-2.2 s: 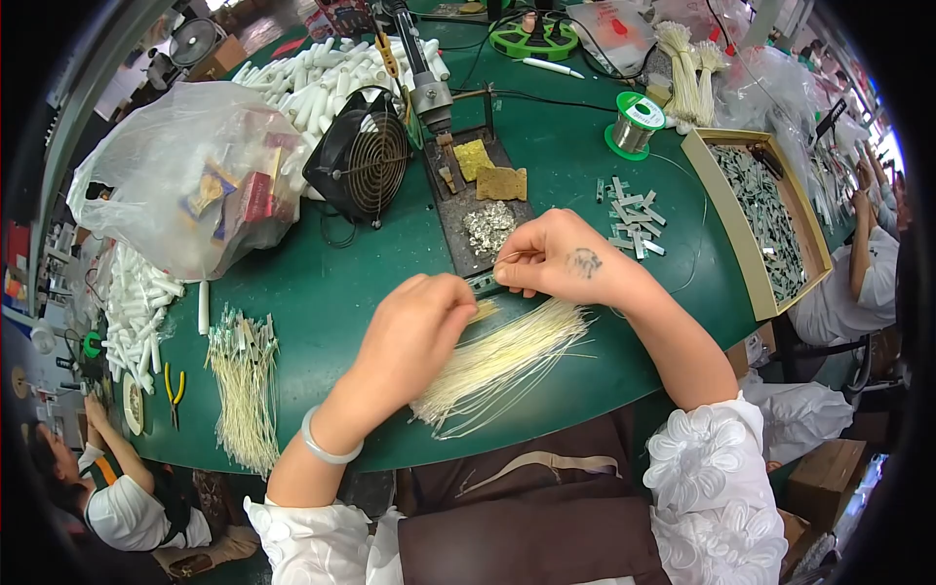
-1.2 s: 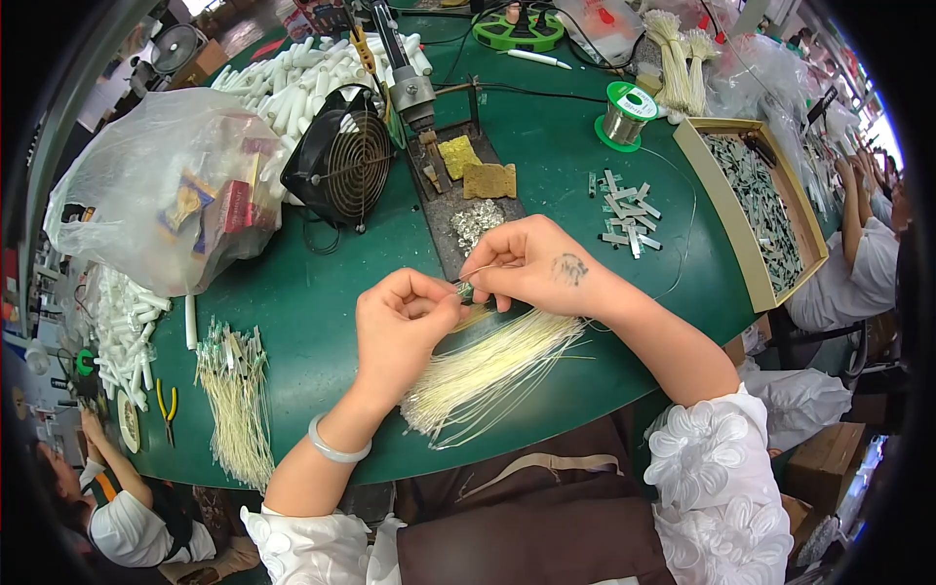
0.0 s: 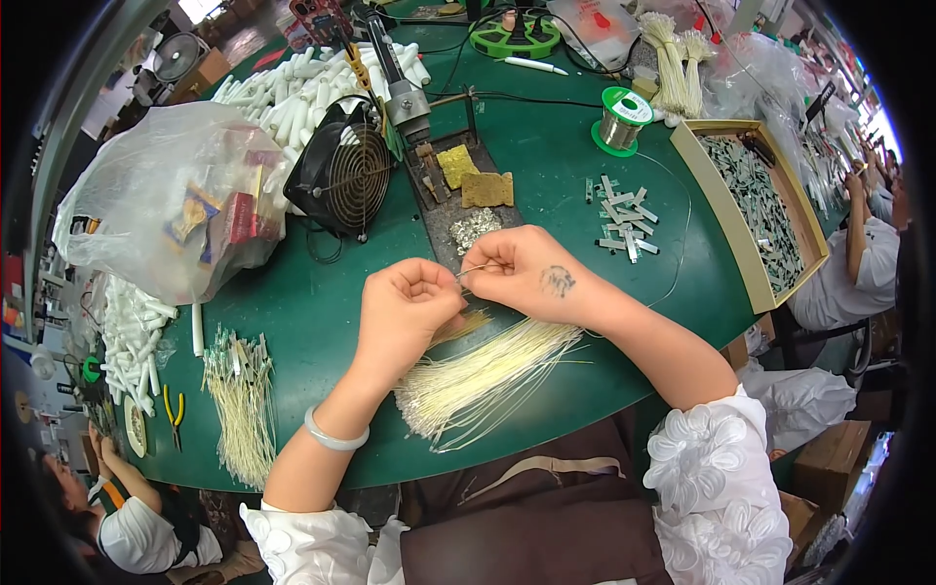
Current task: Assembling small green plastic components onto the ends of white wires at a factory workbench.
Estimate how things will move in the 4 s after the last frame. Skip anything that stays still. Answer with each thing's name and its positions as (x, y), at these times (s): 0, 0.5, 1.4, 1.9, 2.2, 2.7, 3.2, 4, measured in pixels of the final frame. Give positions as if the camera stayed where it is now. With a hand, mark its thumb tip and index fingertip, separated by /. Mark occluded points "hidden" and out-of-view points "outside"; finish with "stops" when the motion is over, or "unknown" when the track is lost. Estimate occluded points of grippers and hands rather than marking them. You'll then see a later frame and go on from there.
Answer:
small green circuit board: (461, 285) (458, 269) (453, 236) (452, 220) (451, 216) (439, 218) (409, 254) (414, 308)
left hand: (456, 294)/(454, 288) (450, 282)/(453, 275) (438, 247)/(443, 248) (440, 227)/(444, 227) (438, 224)/(444, 226) (429, 229)/(436, 233) (398, 268)/(404, 268) (398, 307)/(400, 310)
right hand: (471, 284)/(475, 287) (471, 267)/(472, 270) (472, 243)/(481, 241) (462, 223)/(469, 223) (462, 224)/(469, 223) (477, 218)/(485, 222) (478, 326)/(478, 317) (484, 350)/(490, 342)

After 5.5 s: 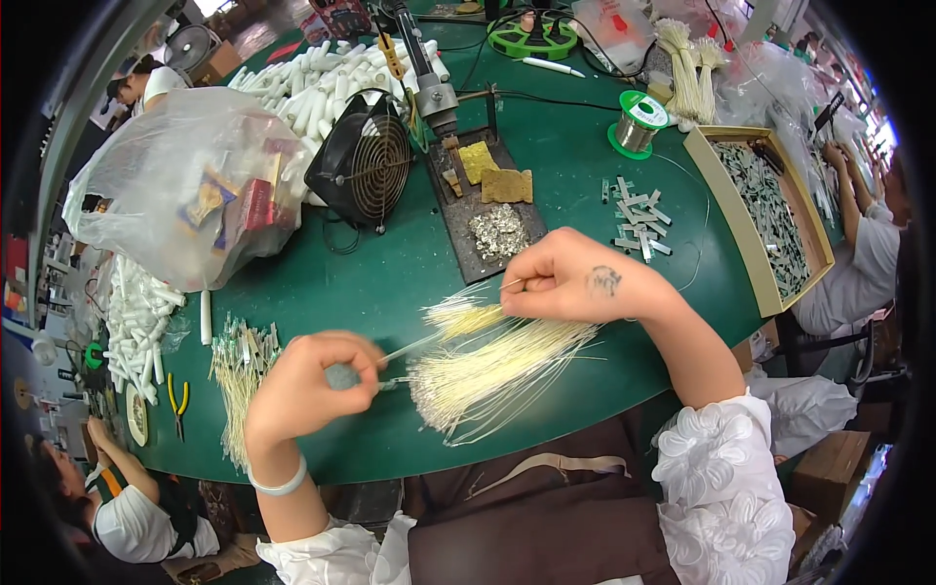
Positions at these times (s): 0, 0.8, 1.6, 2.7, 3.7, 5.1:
small green circuit board: (388, 385) (466, 329) (470, 303) (467, 300) (474, 256) (473, 220)
long white wire: (424, 341) (417, 360) (398, 423) (399, 421) (412, 381) (427, 334)
left hand: (371, 389)/(370, 383) (453, 332)/(451, 333) (465, 311)/(465, 306) (460, 302)/(462, 301) (466, 266)/(465, 265) (463, 226)/(464, 224)
right hand: (509, 311)/(518, 306) (501, 306)/(491, 293) (489, 306)/(492, 297) (483, 302)/(486, 291) (488, 252)/(495, 250) (489, 225)/(498, 230)

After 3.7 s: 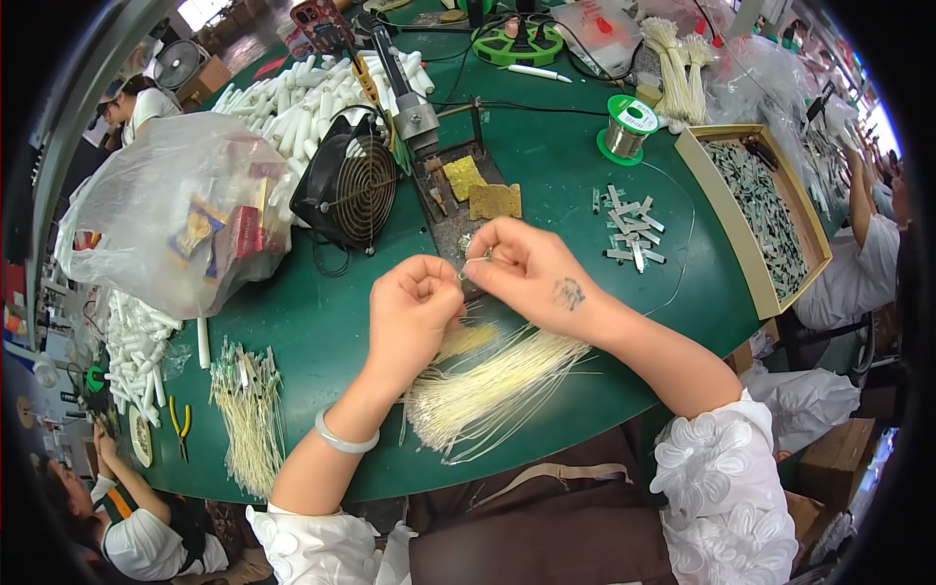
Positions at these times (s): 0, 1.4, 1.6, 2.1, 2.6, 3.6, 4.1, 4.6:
small green circuit board: (462, 275) (460, 238) (460, 235) (459, 231) (396, 244) (458, 317) (456, 313) (458, 303)
long white wire: (407, 402) (419, 355) (419, 355) (422, 354) (392, 346) (398, 398) hidden hidden
left hand: (455, 286)/(454, 284) (450, 244)/(452, 242) (450, 243)/(453, 240) (449, 239)/(453, 236) (389, 246)/(396, 252) (445, 321)/(446, 320) (444, 318)/(446, 317) (443, 311)/(446, 309)
right hand: (476, 271)/(484, 268) (476, 244)/(486, 247) (475, 242)/(483, 245) (476, 240)/(483, 244) (484, 279)/(491, 277) (480, 317)/(482, 311) (482, 304)/(483, 297) (467, 300)/(472, 305)

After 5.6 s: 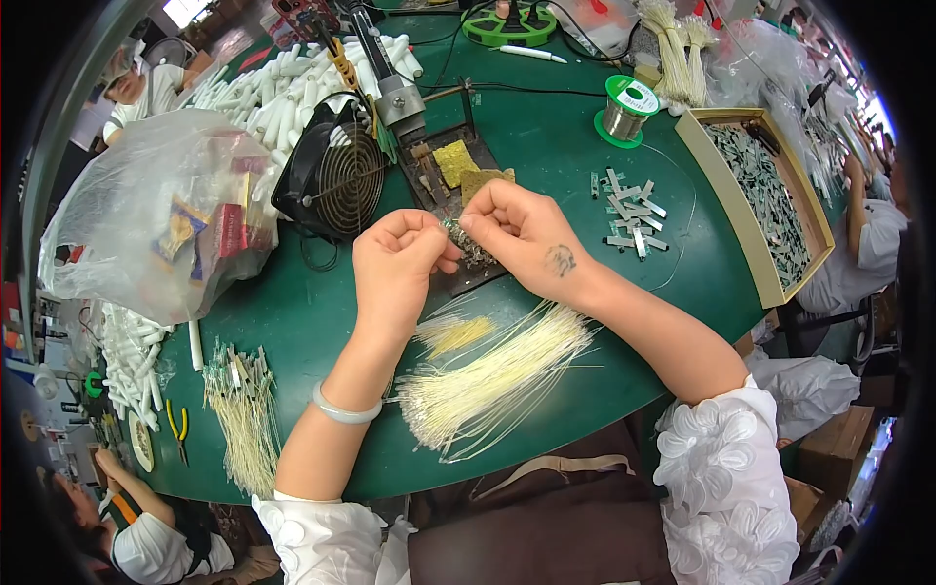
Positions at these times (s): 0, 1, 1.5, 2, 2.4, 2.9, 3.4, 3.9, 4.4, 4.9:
small green circuit board: (449, 225) (288, 348) (216, 371) hidden hidden hidden hidden hidden hidden hidden
small green circuit board: hidden hidden hidden hidden (520, 231) (512, 248) (499, 256) (497, 260) stops
thin solder wire: (689, 216) (728, 216) (705, 185) (678, 153) (708, 224) stops
left hand: (437, 228)/(445, 229) (270, 356)/(283, 358) (224, 385)/(222, 385) (370, 353)/(361, 345) (467, 337)/(462, 335) (477, 332)/(472, 332) stops
right hand: (465, 225)/(473, 230) (590, 175)/(610, 178) (598, 176)/(618, 176) (595, 166)/(605, 165) (528, 221)/(523, 215) (518, 242)/(517, 238) (517, 251)/(517, 245) (518, 257)/(514, 250) stops

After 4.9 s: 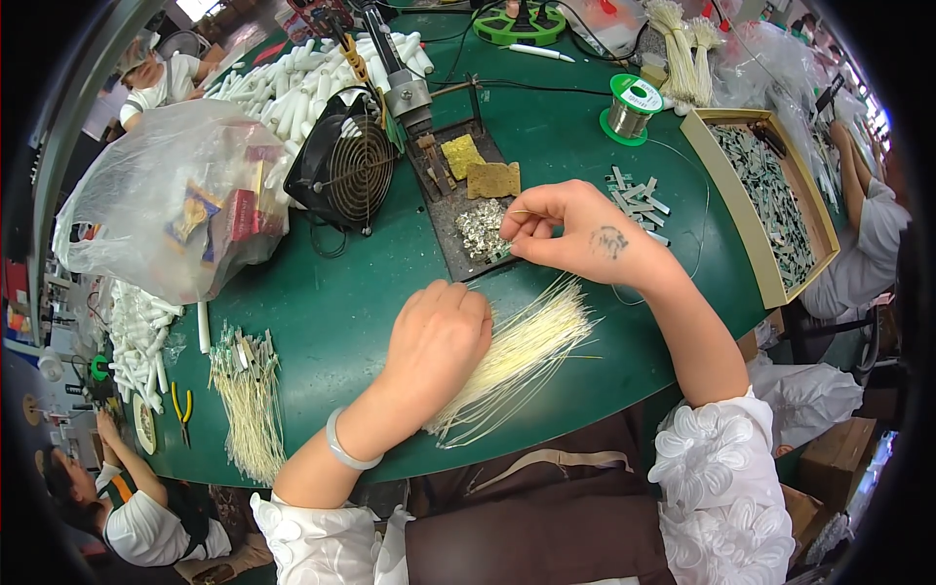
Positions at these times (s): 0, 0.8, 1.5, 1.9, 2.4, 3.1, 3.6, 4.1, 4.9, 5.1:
small green circuit board: (499, 253) (499, 255) (492, 269) (474, 292) (472, 288) (454, 221) (459, 209) (454, 211) (408, 243) (410, 273)
thin solder wire: (708, 216) (707, 218) (709, 218) (701, 212) (695, 216) (694, 210) (689, 211) (689, 212) (697, 213) (696, 217)
left hand: (477, 322)/(475, 322) (475, 323)/(471, 321) (459, 304)/(452, 302) (468, 305)/(462, 303) (464, 300)/(458, 297) (443, 233)/(437, 232) (448, 222)/(441, 219) (443, 222)/(439, 221) (400, 255)/(394, 249) (400, 284)/(401, 277)
right hand: (520, 248)/(514, 239) (519, 250)/(511, 241) (511, 264)/(507, 253) (489, 288)/(486, 282) (482, 285)/(473, 280) (478, 220)/(488, 225) (475, 213)/(484, 216) (478, 213)/(485, 218) (476, 296)/(476, 288) (479, 329)/(478, 320)

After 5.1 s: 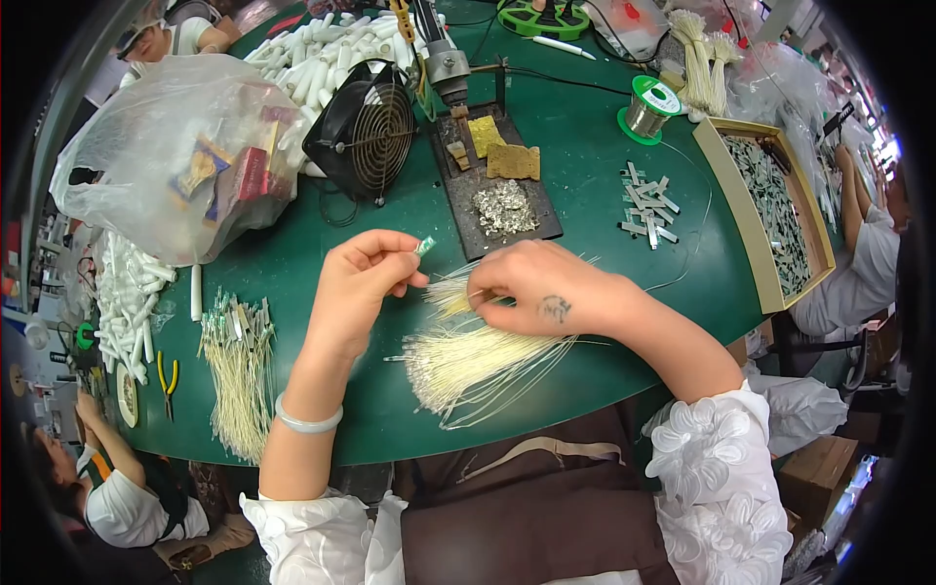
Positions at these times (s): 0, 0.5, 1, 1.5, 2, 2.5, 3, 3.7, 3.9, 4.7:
small green circuit board: (424, 246) (440, 299) (413, 347) (425, 346) (361, 363) (367, 325) (473, 272) stops
long white wire: hidden hidden hidden (469, 336) (433, 324) (438, 304) (428, 347) (417, 373) stops
left hand: (413, 256)/(413, 249) (429, 307)/(431, 303) (427, 362)/(429, 353) (444, 353)/(444, 341) (384, 370)/(381, 365) (354, 329)/(350, 333) (465, 281)/(466, 273) stops
right hand: (489, 308)/(488, 300) (486, 321)/(489, 311) (490, 319)/(491, 306) (481, 332)/(484, 320) (506, 291)/(509, 286) (518, 258)/(525, 260) (491, 273)/(497, 265) stops

